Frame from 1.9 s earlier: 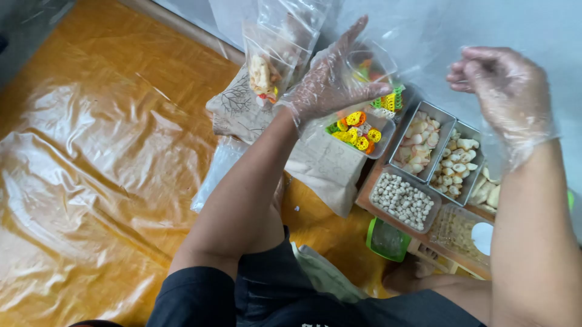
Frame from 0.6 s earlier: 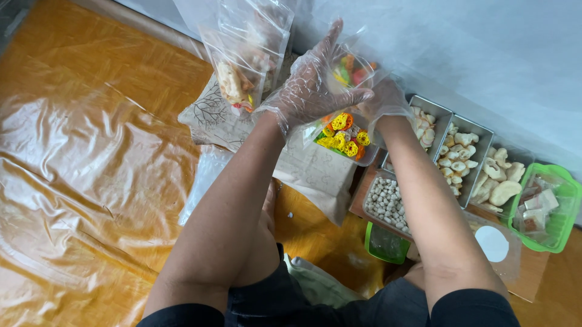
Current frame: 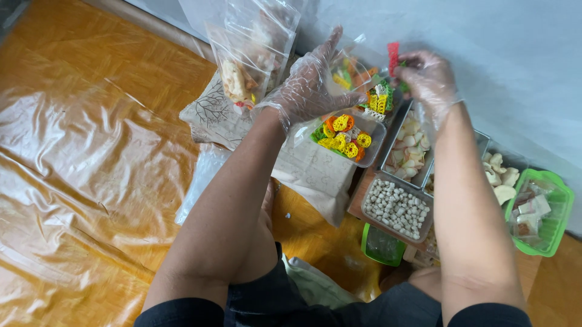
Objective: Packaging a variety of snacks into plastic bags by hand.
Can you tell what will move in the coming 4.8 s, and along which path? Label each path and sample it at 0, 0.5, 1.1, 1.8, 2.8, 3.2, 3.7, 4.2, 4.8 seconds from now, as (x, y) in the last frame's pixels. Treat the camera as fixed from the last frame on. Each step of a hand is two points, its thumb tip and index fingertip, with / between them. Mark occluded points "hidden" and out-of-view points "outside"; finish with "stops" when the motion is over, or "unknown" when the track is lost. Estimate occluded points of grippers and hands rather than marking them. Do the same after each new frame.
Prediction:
clear plastic snack bag: (346, 80) (366, 89) (367, 87) (351, 76) stops
yellow lattice stick cracker: hidden hidden hidden hidden hidden hidden (389, 88) (386, 49) hidden
left hand: (357, 102)/(337, 27) (372, 115)/(366, 33) (376, 110)/(368, 31) (369, 90)/(346, 15) (361, 93)/(339, 20) (362, 91)/(341, 24) (366, 94)/(342, 22) (368, 96)/(345, 21) (366, 89)/(339, 18)
right hand: (395, 71)/(399, 56) (404, 79)/(395, 60) (403, 69)/(406, 47) (409, 72)/(409, 65) (385, 99)/(383, 91) (384, 95)/(388, 97) (399, 82)/(399, 75) (401, 44)/(406, 29) (386, 83)/(388, 77)

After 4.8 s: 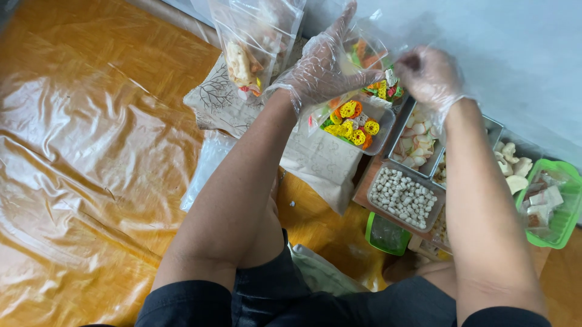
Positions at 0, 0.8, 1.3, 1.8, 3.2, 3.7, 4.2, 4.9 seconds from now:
clear plastic snack bag: (358, 64) (355, 60) (355, 60) (360, 66) (410, 95) (433, 107) (428, 105) (423, 107)
left hand: (374, 78)/(349, 2) (370, 76)/(344, 5) (373, 78)/(346, 5) (374, 81)/(352, 10) (417, 117)/(440, 31) (437, 134)/(468, 52) (433, 134)/(456, 54) (430, 134)/(446, 56)
right hand: (396, 73)/(398, 66) (352, 120)/(345, 101) (349, 114)/(353, 107) (348, 116)/(352, 112) (444, 132)/(433, 120) (418, 140)/(416, 121) (425, 144)/(415, 122) (423, 142)/(421, 135)

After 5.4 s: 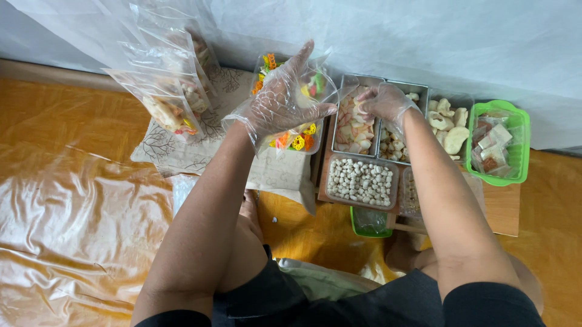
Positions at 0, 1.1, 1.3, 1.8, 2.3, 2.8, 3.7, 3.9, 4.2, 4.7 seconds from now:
clear plastic snack bag: (313, 92) (337, 101) (337, 101) (336, 100) (335, 100) (330, 97) (325, 93) stops
handful of pale pink-edged crackers: (364, 104) (362, 93) (363, 95) (363, 95) (360, 95) (353, 86) (336, 86) (334, 84) (334, 83) (340, 82)
left hand: (331, 113)/(309, 42) (353, 126)/(340, 53) (352, 129)/(341, 53) (350, 129)/(341, 55) (350, 127)/(338, 53) (342, 121)/(329, 53) (344, 121)/(324, 53) stops
right hand: (360, 110)/(359, 102) (364, 102)/(359, 94) (367, 107)/(363, 100) (364, 102)/(356, 93) (362, 97)/(354, 80) (356, 87)/(349, 73) (337, 85)/(330, 78) (336, 82)/(333, 73) (334, 82)/(333, 71) (344, 77)/(335, 71)

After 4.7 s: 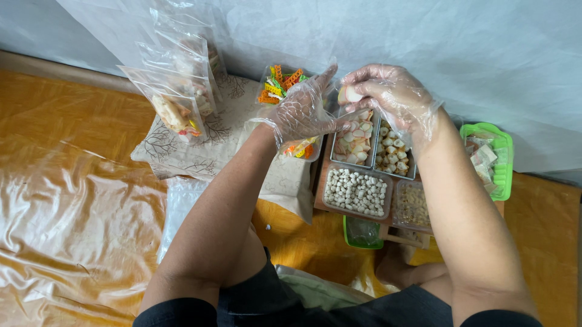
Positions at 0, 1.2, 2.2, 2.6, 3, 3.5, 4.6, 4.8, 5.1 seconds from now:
right hand: (354, 90)/(347, 84) (352, 96)/(344, 90) (356, 99)/(342, 85) (357, 95)/(351, 85) (357, 88)/(348, 81) (360, 89)/(349, 79) (350, 93)/(346, 83) (346, 93)/(345, 84) (375, 70)/(377, 67)

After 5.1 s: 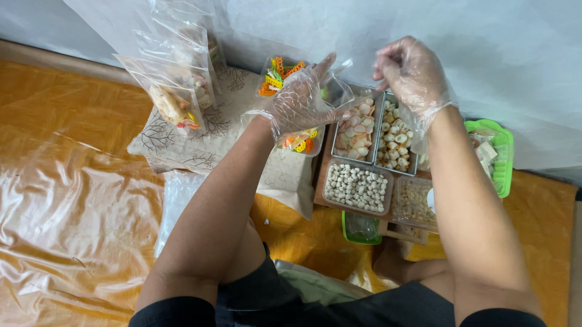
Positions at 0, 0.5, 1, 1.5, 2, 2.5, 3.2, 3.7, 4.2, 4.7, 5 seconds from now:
pair of white oval crackers: hidden hidden (353, 120) (372, 69) (340, 97) hidden hidden hidden hidden hidden hidden
few pale round crackers: hidden hidden hidden hidden hidden hidden hidden hidden (362, 109) (374, 71) (351, 90)
left hand: (346, 113)/(332, 53) (338, 117)/(323, 54) (338, 116)/(326, 54) (342, 119)/(331, 55) (345, 117)/(333, 54) (340, 115)/(324, 49) (334, 116)/(321, 54) (335, 117)/(320, 56) (334, 117)/(320, 56) (338, 118)/(327, 57) (343, 122)/(332, 57)
right hand: (380, 63)/(382, 60) (354, 135)/(350, 130) (361, 123)/(358, 124) (380, 66)/(384, 62) (349, 83)/(348, 71) (351, 113)/(363, 125) (352, 125)/(351, 118) (350, 129)/(352, 133) (358, 109)/(358, 106) (379, 71)/(375, 66) (356, 93)/(353, 84)

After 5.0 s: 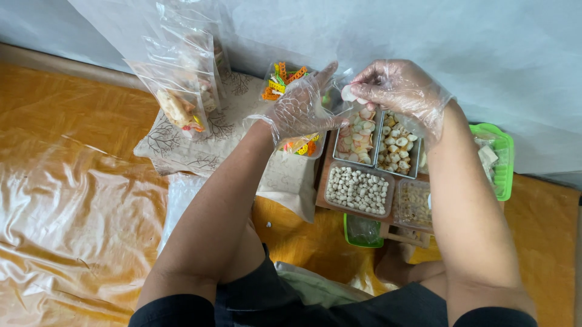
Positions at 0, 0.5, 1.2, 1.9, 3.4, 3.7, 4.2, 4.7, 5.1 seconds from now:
clear plastic snack bag: (333, 102) (333, 101) (334, 103) (328, 101) (305, 101) (311, 99) (323, 103) (333, 101) (337, 102)
left hand: (344, 125)/(334, 62) (343, 125)/(334, 64) (349, 125)/(333, 69) (346, 121)/(329, 59) (330, 99)/(307, 41) (336, 109)/(315, 47) (342, 114)/(326, 50) (353, 121)/(348, 47) (349, 122)/(345, 54)
right hand: (357, 97)/(354, 88) (362, 93)/(355, 80) (357, 82)/(351, 82) (364, 72)/(364, 69) (349, 130)/(364, 138) (367, 73)/(373, 69) (417, 56)/(417, 52) (407, 141)/(399, 135) (396, 149)/(402, 141)

